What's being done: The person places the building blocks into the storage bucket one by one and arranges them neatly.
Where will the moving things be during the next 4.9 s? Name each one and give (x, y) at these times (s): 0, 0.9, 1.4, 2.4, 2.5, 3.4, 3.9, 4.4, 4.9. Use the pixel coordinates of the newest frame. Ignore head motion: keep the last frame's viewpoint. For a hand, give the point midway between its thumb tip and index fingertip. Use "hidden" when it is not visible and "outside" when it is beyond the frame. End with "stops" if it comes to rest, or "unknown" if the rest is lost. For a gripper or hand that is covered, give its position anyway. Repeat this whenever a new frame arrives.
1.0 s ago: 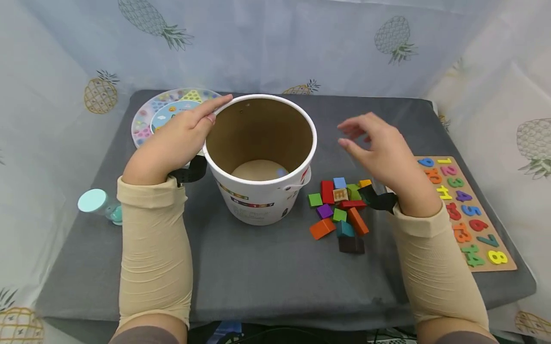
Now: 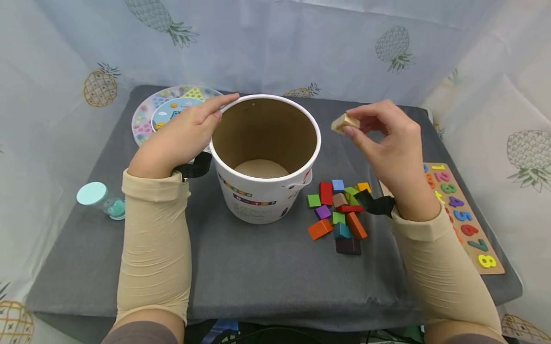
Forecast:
wooden block with orange print: (317, 187) (263, 165) (263, 165) hidden hidden hidden hidden hidden hidden
yellow-orange block: (364, 187) (364, 187) (338, 140) (255, 166) stops
thin red block: (350, 208) (350, 208) (350, 208) (350, 207) (351, 207) (275, 169) hidden hidden hidden
green triangular block: (351, 195) (351, 195) (351, 195) (351, 195) (351, 195) (351, 195) (351, 195) (358, 196) (317, 137)
left hand: (228, 101) (205, 104) (206, 104) (202, 106) (202, 106) (206, 110) (207, 112) (202, 112) (202, 112)

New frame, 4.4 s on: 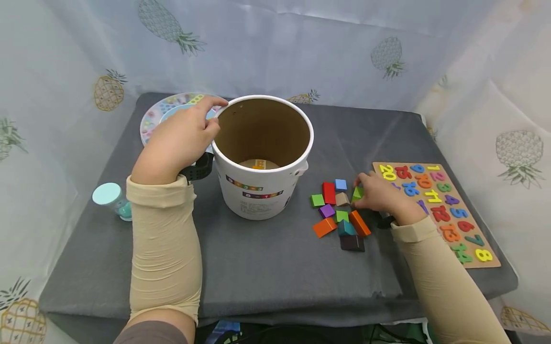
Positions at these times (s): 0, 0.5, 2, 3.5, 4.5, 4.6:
green triangular block: (357, 193) (322, 131) hidden hidden hidden hidden
light blue cube: (341, 184) (341, 184) (340, 169) hidden hidden hidden
red rectangular block: (329, 193) (329, 193) (329, 193) (328, 195) (281, 169) (259, 175)
left hand: (217, 107) (217, 108) (215, 111) (221, 115) (225, 118) (226, 118)
right hand: (356, 193) (317, 128) (338, 170) (329, 199) (311, 162) (321, 163)

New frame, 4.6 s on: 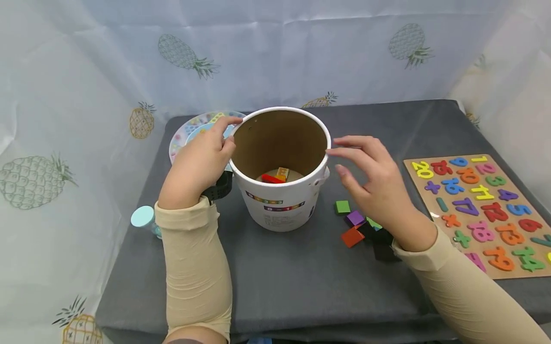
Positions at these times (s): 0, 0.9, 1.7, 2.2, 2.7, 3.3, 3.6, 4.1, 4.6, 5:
green cube: (343, 206) (345, 169) hidden hidden hidden hidden hidden hidden hidden hidden
teal triangular block: (372, 234) (372, 234) (372, 234) (372, 234) (372, 234) (372, 234) (372, 234) (372, 234) (366, 225) (348, 143)
right hand: (336, 161) (346, 174) (353, 191) (368, 213) (363, 193) (313, 148) (326, 166) (376, 245) (372, 229) (350, 149)

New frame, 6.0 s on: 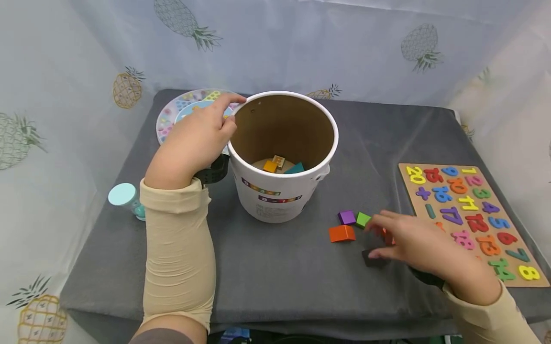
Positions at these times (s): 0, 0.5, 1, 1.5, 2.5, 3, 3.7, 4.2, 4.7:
dark brown block: (374, 257) (359, 218) (326, 125) hidden hidden hidden (286, 177) stops
long orange block: (386, 233) (386, 233) (386, 233) (386, 233) (400, 150) (303, 146) hidden hidden hidden
green cube: (363, 220) (363, 220) (363, 220) (363, 220) (363, 220) (364, 221) (366, 222) (366, 161) (300, 174)
right hand: (370, 247) (363, 223) (325, 129) (348, 144) (388, 153) (311, 142) (352, 222) (363, 165) (342, 132)

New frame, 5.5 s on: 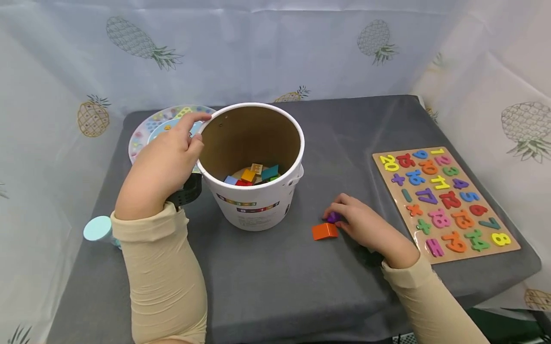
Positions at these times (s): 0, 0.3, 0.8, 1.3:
purple cube: (332, 217) (327, 153) hidden hidden
right hand: (331, 220) (322, 160) (265, 138) (316, 203)

